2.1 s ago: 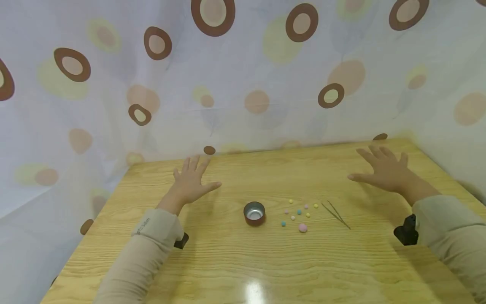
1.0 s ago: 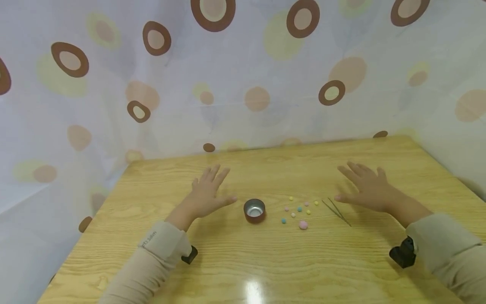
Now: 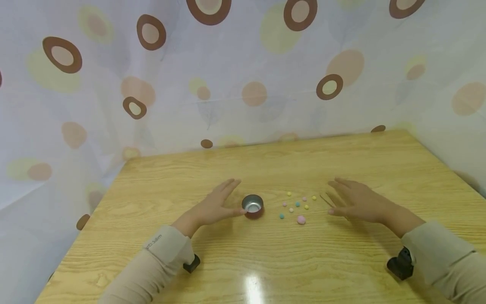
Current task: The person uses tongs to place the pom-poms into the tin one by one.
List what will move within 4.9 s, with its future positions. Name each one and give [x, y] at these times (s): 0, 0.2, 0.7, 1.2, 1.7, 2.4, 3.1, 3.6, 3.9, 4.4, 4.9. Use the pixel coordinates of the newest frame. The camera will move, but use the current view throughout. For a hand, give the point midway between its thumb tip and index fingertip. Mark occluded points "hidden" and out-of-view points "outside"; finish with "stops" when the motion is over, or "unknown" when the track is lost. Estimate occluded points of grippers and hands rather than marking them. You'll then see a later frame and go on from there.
left hand: [249, 193] [251, 195] [254, 199] [257, 199] [258, 200] [258, 199] [259, 200] stops

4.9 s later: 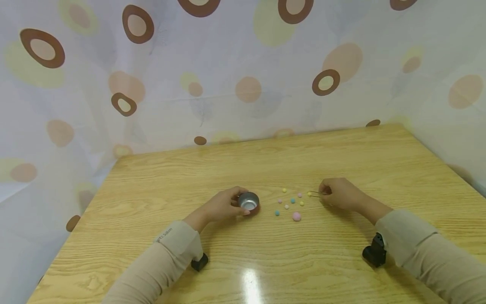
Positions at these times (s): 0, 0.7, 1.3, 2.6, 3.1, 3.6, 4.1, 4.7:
metal tweezers: [320, 194] [320, 195] [316, 193] [280, 193] [266, 196] [261, 199] stops
yellow pom-pom: [310, 193] [310, 194] [306, 191] [269, 193] [256, 195] [251, 200] [250, 201] [249, 207]
right hand: [323, 194] [322, 195] [319, 193] [283, 194] [271, 197] [266, 200] stops

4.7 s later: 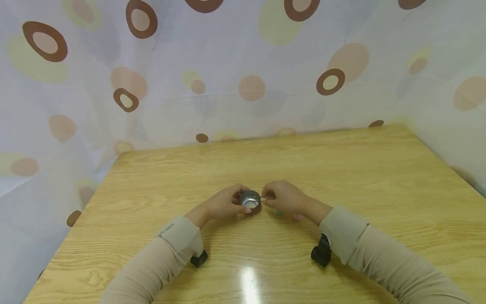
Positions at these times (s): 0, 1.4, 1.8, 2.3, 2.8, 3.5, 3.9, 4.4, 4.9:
metal tweezers: [264, 198] [294, 196] [303, 197] [311, 200] [313, 203] [313, 205] [312, 204] [305, 201] [291, 199]
yellow pom-pom: [303, 203] [303, 203] [303, 203] [303, 203] [303, 203] [304, 205] [303, 203] [294, 200] [281, 198]
right hand: [268, 199] [297, 197] [306, 197] [314, 201] [318, 204] [317, 205] [317, 203] [309, 201] [295, 199]

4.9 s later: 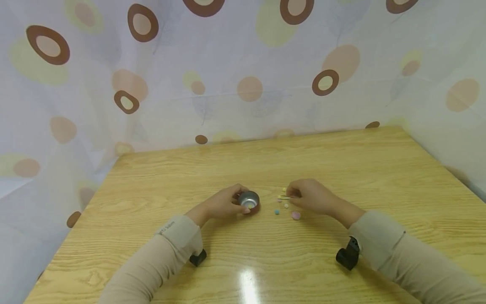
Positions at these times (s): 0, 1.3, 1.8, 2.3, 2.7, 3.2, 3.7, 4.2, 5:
metal tweezers: [289, 198] [262, 200] [261, 200] [263, 199] [268, 198] [277, 196] [288, 197] [301, 194] [308, 193]
yellow pom-pom: [279, 197] [252, 200] [251, 205] [251, 205] hidden hidden hidden hidden hidden
right hand: [293, 198] [268, 199] [267, 199] [268, 199] [272, 198] [281, 196] [292, 196] [304, 195] [312, 194]

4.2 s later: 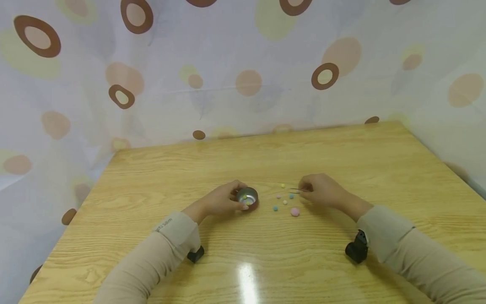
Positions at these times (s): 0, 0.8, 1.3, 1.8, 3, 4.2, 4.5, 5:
metal tweezers: [300, 190] [307, 190] [308, 189] [307, 190] [293, 188] [267, 192] [264, 194] [262, 196]
small pink pom-pom: hidden [299, 190] [299, 189] [297, 189] [283, 188] [256, 191] [253, 193] [251, 200]
right hand: [303, 191] [312, 191] [312, 190] [311, 191] [298, 189] [272, 193] [269, 194] [268, 196]

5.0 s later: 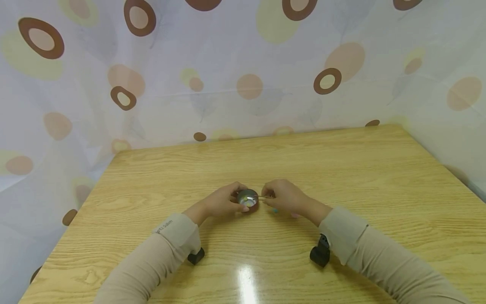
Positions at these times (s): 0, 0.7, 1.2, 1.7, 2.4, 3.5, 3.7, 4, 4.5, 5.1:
metal tweezers: [262, 198] [272, 196] [282, 194] [288, 192] [297, 195] [302, 199] [302, 198] [300, 198] [290, 196] [277, 194]
blue pom-pom: [292, 197] [292, 197] [292, 197] [292, 197] [292, 197] [292, 199] [292, 199] [291, 198] [281, 196] [267, 193]
right hand: [268, 198] [276, 196] [285, 195] [292, 194] [301, 196] [305, 199] [305, 199] [304, 198] [295, 197] [280, 195]

